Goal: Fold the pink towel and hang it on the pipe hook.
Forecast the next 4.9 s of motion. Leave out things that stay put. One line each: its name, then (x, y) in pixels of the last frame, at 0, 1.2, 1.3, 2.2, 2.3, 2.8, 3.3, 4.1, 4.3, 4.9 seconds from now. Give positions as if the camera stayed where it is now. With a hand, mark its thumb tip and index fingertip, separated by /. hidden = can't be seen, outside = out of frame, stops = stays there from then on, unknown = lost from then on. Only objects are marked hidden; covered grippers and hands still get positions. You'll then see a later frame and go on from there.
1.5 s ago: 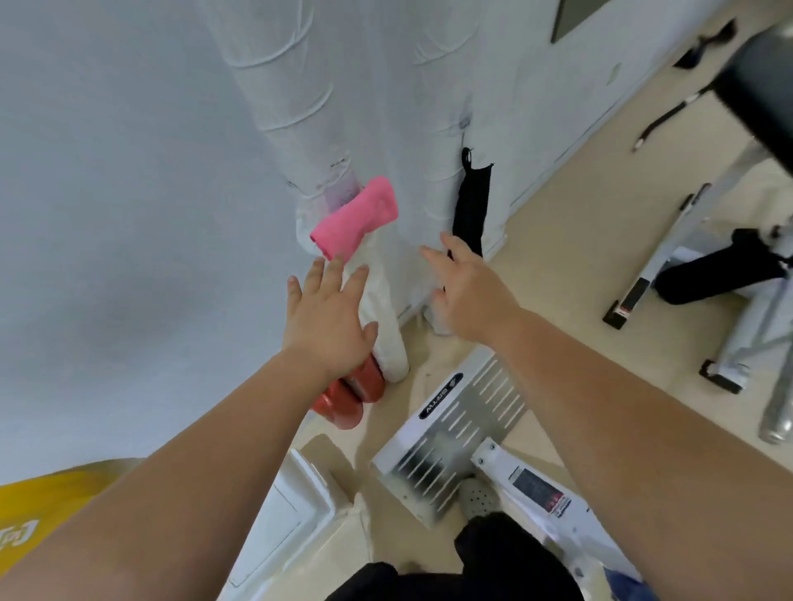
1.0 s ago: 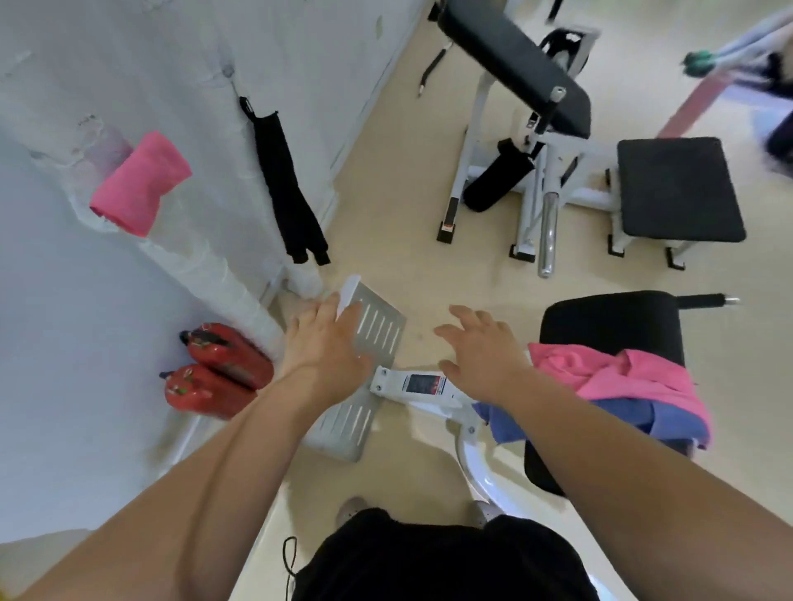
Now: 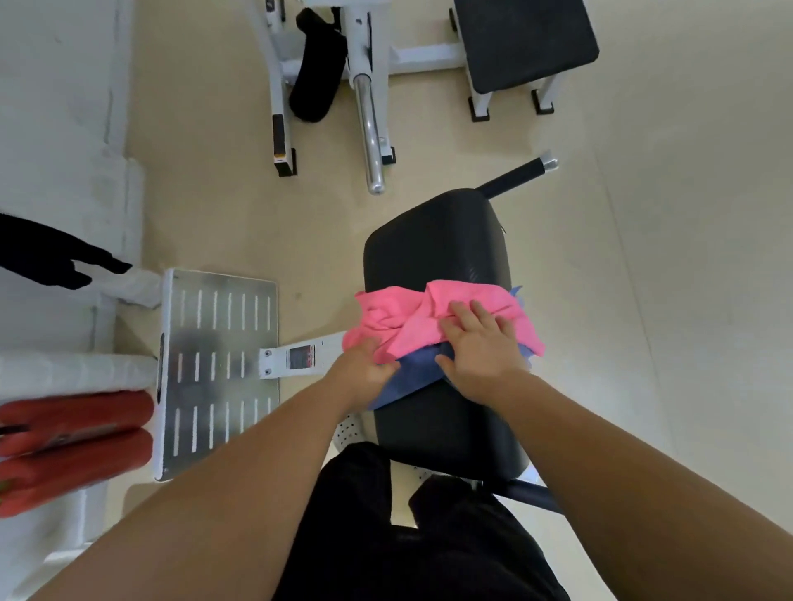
pink towel: (431, 316) (399, 539) outside outside outside hidden outside outside outside hidden
left hand: (393, 362)/(391, 355) (240, 354)/(256, 380) (151, 405)/(157, 440) outside outside outside outside outside outside outside
right hand: (438, 350)/(442, 313) (399, 278)/(401, 270) (320, 288)/(342, 273) outside outside outside outside outside outside outside

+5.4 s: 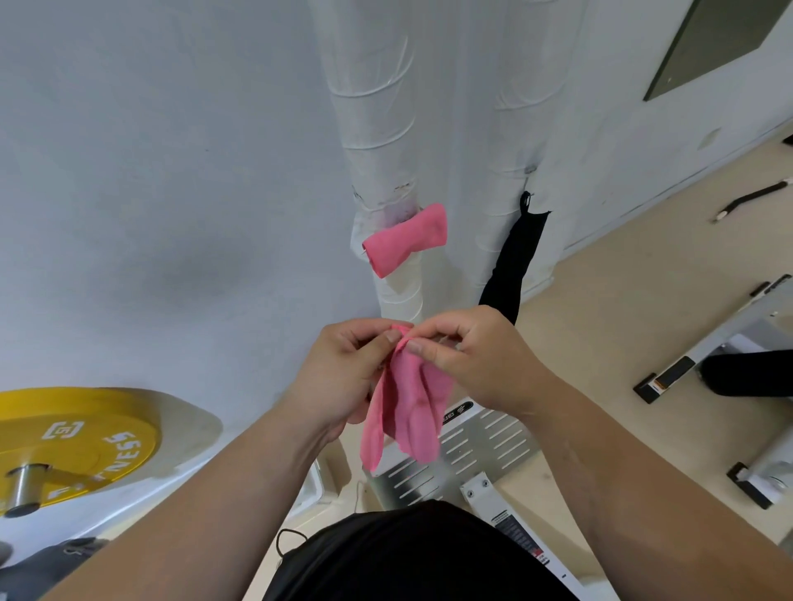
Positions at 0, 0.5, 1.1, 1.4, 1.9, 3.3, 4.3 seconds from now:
pink towel: (409, 397) (423, 393) (392, 371) (374, 349) (418, 327) (417, 409) (409, 349)
left hand: (395, 330)/(414, 331) (404, 333)/(422, 327) (363, 311)/(378, 308) (296, 283)/(308, 285) (291, 279)/(304, 279) (390, 333)/(400, 320) (369, 301)/(374, 275)
right hand: (411, 345)/(403, 345) (416, 331)/(425, 340) (421, 369)/(425, 360) (450, 369)/(467, 358) (509, 280)/(529, 277) (419, 360)/(424, 355) (461, 335)/(477, 334)

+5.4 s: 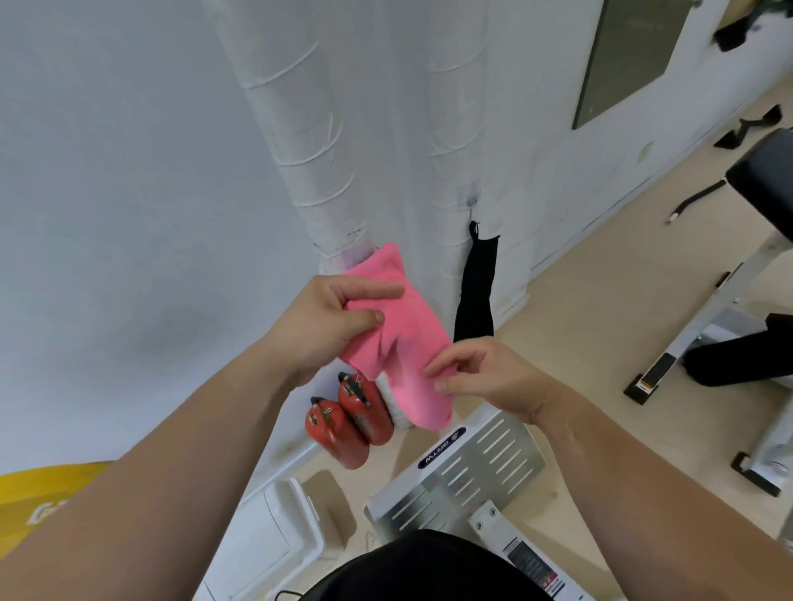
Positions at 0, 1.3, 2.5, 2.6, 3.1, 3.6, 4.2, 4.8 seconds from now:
pink towel: (403, 347) (364, 390) (345, 318) (357, 296) (481, 209) (523, 154) outside outside
left hand: (374, 319)/(400, 292) (340, 389)/(350, 344) (308, 321)/(278, 266) (322, 298)/(299, 242) (482, 231)/(466, 184) (513, 157)/(506, 144) outside outside
right hand: (437, 389)/(427, 374) (375, 373)/(357, 348) (377, 281)/(375, 258) (392, 264)/(381, 254) (502, 230)/(489, 181) (548, 148)/(543, 135) outside outside

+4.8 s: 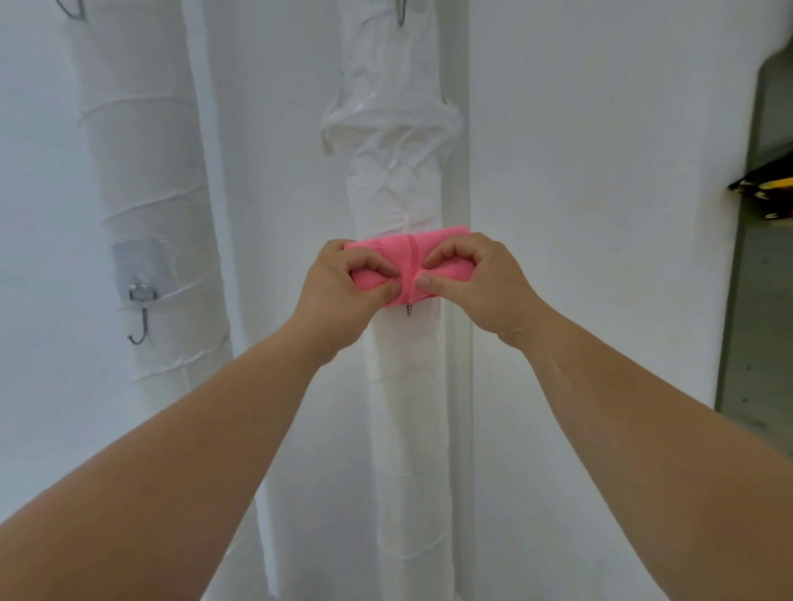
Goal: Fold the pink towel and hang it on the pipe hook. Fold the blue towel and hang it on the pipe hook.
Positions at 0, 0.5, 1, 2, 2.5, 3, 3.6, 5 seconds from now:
pink towel: (409, 264) (405, 289) (408, 288) (404, 289) (404, 289) (404, 289) hidden hidden
left hand: (398, 287)/(397, 273) (391, 314)/(393, 299) (387, 301)/(394, 255) (396, 329)/(388, 254) (362, 347)/(343, 258) (182, 514)/(198, 414) outside unknown
right hand: (418, 282)/(428, 267) (420, 306)/(425, 299) (423, 284)/(433, 241) (422, 289)/(430, 234) (404, 302)/(418, 242) (238, 470)/(275, 411) outside unknown

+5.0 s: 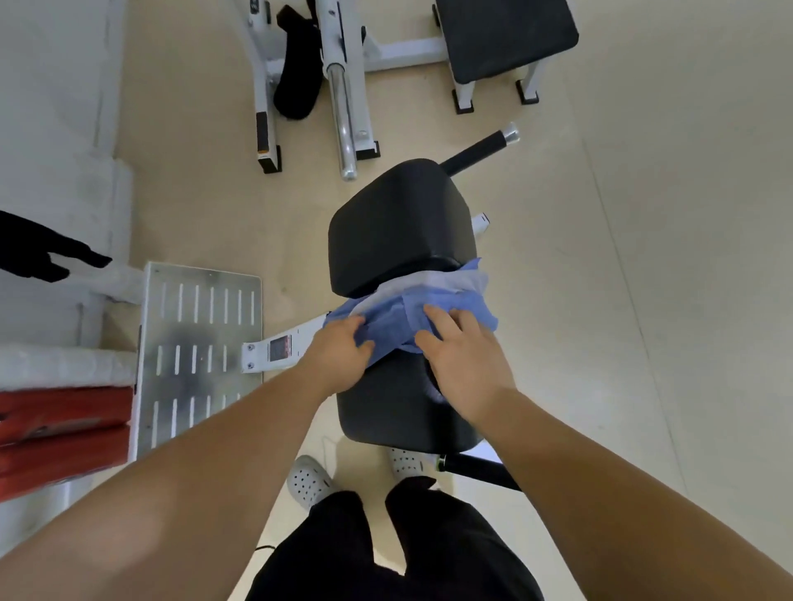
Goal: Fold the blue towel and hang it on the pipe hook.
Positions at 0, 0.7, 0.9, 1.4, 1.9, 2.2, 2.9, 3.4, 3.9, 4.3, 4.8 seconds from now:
blue towel: (403, 322) (434, 353) (437, 363) (427, 364) (423, 391) (380, 442) outside hidden hidden hidden outside
left hand: (366, 341)/(364, 318) (409, 372)/(398, 345) (411, 371)/(401, 349) (402, 364)/(402, 345) (372, 373)/(367, 368) (264, 360)/(252, 375) outside outside outside outside outside
right hand: (447, 372)/(434, 348) (445, 398)/(457, 388) (445, 393)/(462, 394) (453, 354)/(447, 319) (465, 354)/(467, 359) (461, 316)/(459, 329) (55, 356)/(110, 353) outside outside outside outside

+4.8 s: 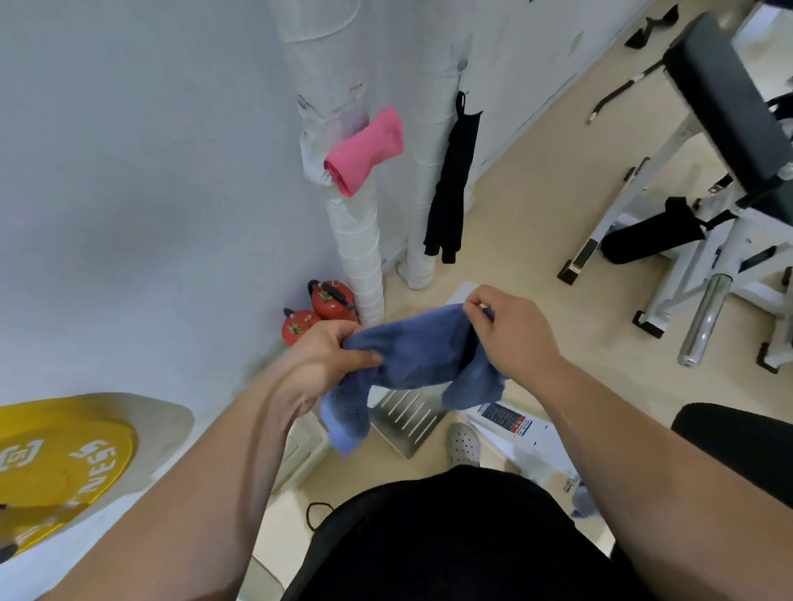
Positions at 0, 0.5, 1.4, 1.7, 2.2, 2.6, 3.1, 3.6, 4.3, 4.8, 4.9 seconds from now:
blue towel: (413, 354) (457, 297) (426, 258) (405, 246) (441, 228) (466, 244) (418, 235) (369, 222) (461, 213) (468, 200) (472, 203)
left hand: (380, 363)/(368, 358) (449, 269)/(433, 271) (401, 219)/(396, 240) (396, 207)/(409, 204) (410, 190)/(437, 200) (450, 186)/(463, 192) (404, 143)/(402, 173) (282, 149)/(302, 170) (339, 153)/(363, 162) (415, 141)/(430, 155) (435, 138)/(458, 146)
right hand: (471, 302)/(469, 312) (448, 274)/(444, 259) (443, 222)/(433, 198) (426, 200)/(420, 171) (422, 198)/(429, 193) (449, 189)/(459, 185) (428, 229)/(425, 229) (470, 208)/(476, 215) (555, 133)/(554, 127) (519, 151)/(494, 134) (504, 157)/(490, 141)

